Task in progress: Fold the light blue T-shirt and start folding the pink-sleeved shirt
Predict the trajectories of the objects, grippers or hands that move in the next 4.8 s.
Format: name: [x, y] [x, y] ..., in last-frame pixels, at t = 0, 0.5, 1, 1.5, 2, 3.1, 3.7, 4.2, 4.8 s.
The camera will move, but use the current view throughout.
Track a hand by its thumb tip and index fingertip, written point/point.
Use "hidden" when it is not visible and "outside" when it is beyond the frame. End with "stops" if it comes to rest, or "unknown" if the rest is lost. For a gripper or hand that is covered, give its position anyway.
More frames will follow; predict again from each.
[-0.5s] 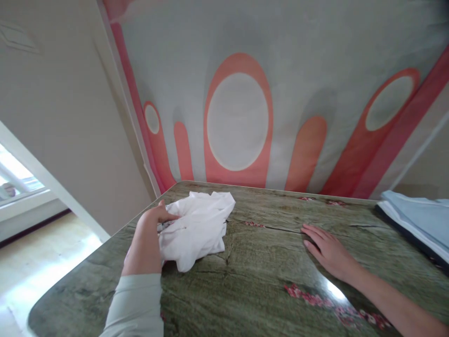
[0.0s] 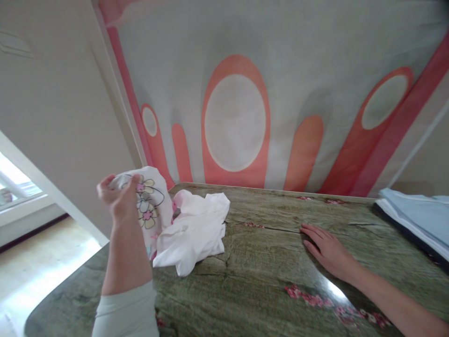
pink-sleeved printed shirt: [149, 206] [188, 200] [283, 260] [285, 256] [299, 243] [285, 271] [277, 273] [311, 261] [315, 251]
left hand: [137, 178]/[114, 180] [207, 173]/[178, 148] [223, 229]/[229, 211] [210, 220]/[210, 211] [277, 250]/[274, 237] [242, 210]/[241, 211] [238, 198]/[238, 199] [263, 212]/[263, 205] [245, 179]/[242, 183]
right hand: [305, 242]/[300, 231] [306, 241]/[299, 228] [326, 227]/[319, 218] [307, 245]/[301, 231] [340, 216]/[345, 210] [364, 334]/[356, 334] [312, 236]/[305, 231] [349, 218]/[345, 211] [338, 226]/[340, 219]

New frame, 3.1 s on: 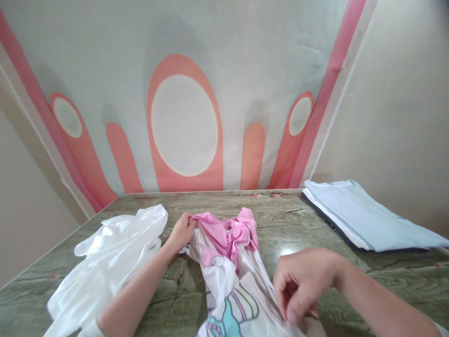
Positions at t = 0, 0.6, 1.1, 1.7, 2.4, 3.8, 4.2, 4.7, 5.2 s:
pink-sleeved printed shirt: [235, 276] [231, 279] [260, 257] [263, 246] [257, 242] [240, 257] [242, 263] [241, 262] [247, 261]
left hand: [197, 220]/[196, 221] [189, 208]/[191, 210] [217, 219]/[217, 212] [195, 187]/[194, 191] [223, 224]/[226, 226] [213, 218]/[213, 207] [207, 223]/[206, 214] [188, 287]/[176, 298] unknown
right hand: [290, 317]/[286, 319] [260, 233]/[255, 229] [286, 211]/[284, 205] [280, 218]/[281, 212] [264, 241]/[269, 243] [284, 279]/[280, 273] outside [285, 233]/[280, 224] [297, 217]/[291, 219]

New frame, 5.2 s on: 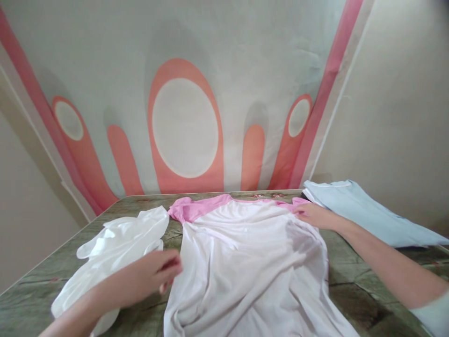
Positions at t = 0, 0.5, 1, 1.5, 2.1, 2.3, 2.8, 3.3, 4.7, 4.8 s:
pink-sleeved printed shirt: [249, 262] [251, 251] [249, 238] [248, 256] [248, 235] [251, 226] [246, 230] [248, 247] stops
right hand: [298, 218]/[293, 219] [275, 205]/[277, 207] [282, 181]/[283, 184] [275, 217]/[279, 221] [290, 177]/[287, 178] [316, 167]/[314, 163] [286, 157]/[285, 156] [284, 195]/[285, 193] [272, 207]/[269, 201] [271, 202]/[271, 196]

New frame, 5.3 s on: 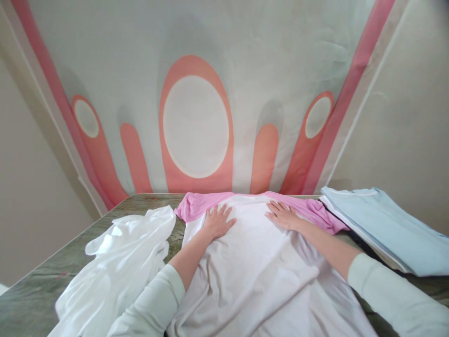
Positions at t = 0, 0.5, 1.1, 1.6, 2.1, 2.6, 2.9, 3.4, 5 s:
pink-sleeved printed shirt: [256, 257] [255, 263] [263, 283] [265, 284] [267, 275] [262, 271] [261, 270] [261, 266] [266, 270]
crumpled white garment: [118, 265] [111, 266] [100, 258] stops
left hand: [235, 220]/[232, 209] [153, 254]/[158, 241] [179, 274]/[165, 287] [183, 275]/[180, 271] [185, 269]/[187, 256] [172, 274]/[174, 258] [211, 245]/[212, 234] [223, 216]/[219, 205] [161, 306]/[168, 276]
right hand: [266, 214]/[267, 205] [270, 215]/[269, 207] [368, 293]/[383, 307] [378, 306]/[382, 308] [376, 296]/[359, 284] [316, 220]/[316, 218] [308, 212]/[308, 211] [288, 213]/[288, 206] [394, 298]/[379, 285]

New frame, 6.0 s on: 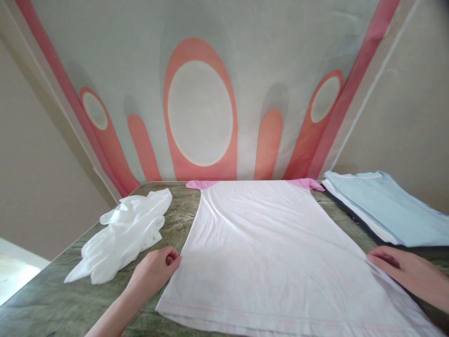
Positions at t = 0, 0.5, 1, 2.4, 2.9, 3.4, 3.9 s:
pink-sleeved printed shirt: [270, 248] [269, 248] [268, 249] [260, 244] [263, 242] [263, 244] [264, 252]
left hand: [178, 257]/[175, 264] [176, 259]/[174, 265] [167, 267]/[165, 273] [234, 233]/[234, 217] [228, 262]/[234, 240] [234, 268]/[240, 244] [177, 275]/[178, 258]
right hand: [370, 258]/[371, 265] [362, 255]/[374, 269] [366, 258]/[377, 268] [281, 210]/[281, 201] [298, 234]/[294, 218] [297, 259]/[290, 235] [351, 275]/[346, 252]

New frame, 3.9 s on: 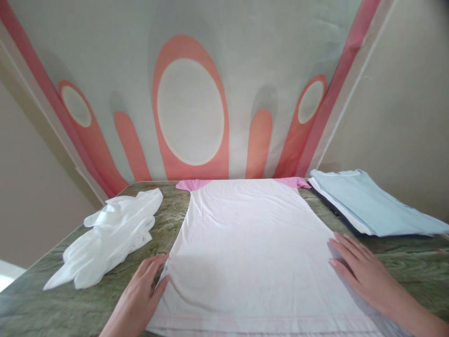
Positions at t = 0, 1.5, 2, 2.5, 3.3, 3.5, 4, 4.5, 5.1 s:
pink-sleeved printed shirt: [254, 248] hidden [260, 248] [258, 248] [257, 250] [256, 247] [257, 213] [259, 226] [261, 232]

